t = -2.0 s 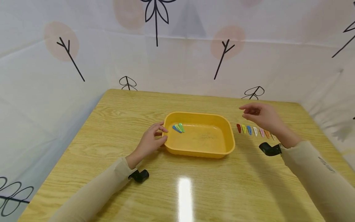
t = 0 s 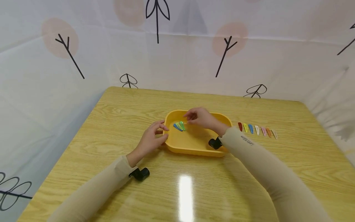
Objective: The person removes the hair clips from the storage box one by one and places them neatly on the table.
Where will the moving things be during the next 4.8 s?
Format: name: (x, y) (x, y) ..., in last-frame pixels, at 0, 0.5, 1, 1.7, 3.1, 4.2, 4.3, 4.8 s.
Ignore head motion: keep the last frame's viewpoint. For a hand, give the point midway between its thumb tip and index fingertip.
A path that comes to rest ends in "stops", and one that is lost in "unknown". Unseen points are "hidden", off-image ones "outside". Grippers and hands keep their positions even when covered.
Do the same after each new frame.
green hair clip: (183, 126) (183, 126) (183, 126) (182, 122) (206, 106) (234, 110) (237, 111) (250, 116)
right hand: (191, 121) (188, 126) (188, 128) (187, 122) (211, 107) (238, 111) (242, 112) (255, 117)

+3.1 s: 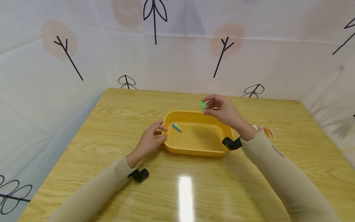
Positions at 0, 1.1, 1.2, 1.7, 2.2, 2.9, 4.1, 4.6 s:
green hair clip: (204, 106) (231, 110) (234, 111) (247, 116) (260, 119) (272, 125) (277, 132) (277, 133)
right hand: (209, 107) (236, 111) (239, 112) (252, 116) (265, 119) (277, 125) (284, 131) (284, 132)

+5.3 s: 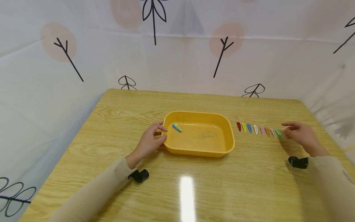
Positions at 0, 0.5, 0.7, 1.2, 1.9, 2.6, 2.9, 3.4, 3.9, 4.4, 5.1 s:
right hand: (288, 128) (282, 121) (277, 119) (263, 113) (244, 108) (219, 108) (208, 111) (195, 116) (188, 125) (183, 127) (183, 127)

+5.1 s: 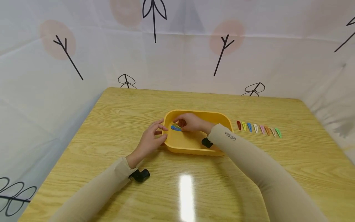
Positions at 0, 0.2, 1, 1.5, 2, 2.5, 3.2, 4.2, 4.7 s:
pale lime hair clip: (178, 126) (178, 126) (178, 118) (186, 111) (201, 107) (218, 108) (239, 111) (267, 117) (278, 120)
right hand: (183, 126) (184, 127) (183, 119) (191, 112) (205, 108) (222, 108) (244, 111) (271, 116) (283, 120)

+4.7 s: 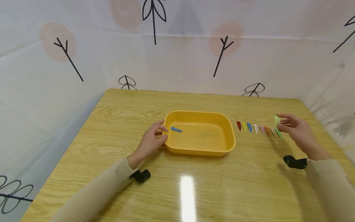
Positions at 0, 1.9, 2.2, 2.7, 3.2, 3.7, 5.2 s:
pale lime hair clip: (278, 121) (284, 132) (284, 132) stops
right hand: (283, 121) (290, 132) (290, 132) (293, 130) (287, 125) (272, 122) (225, 112)

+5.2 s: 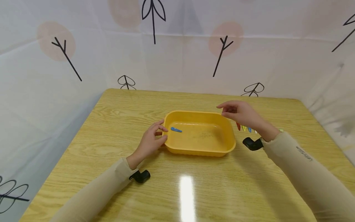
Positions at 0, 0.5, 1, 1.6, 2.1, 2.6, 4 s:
right hand: (225, 111) (210, 114) (198, 118) (186, 125) (181, 129) (180, 131) (183, 126)

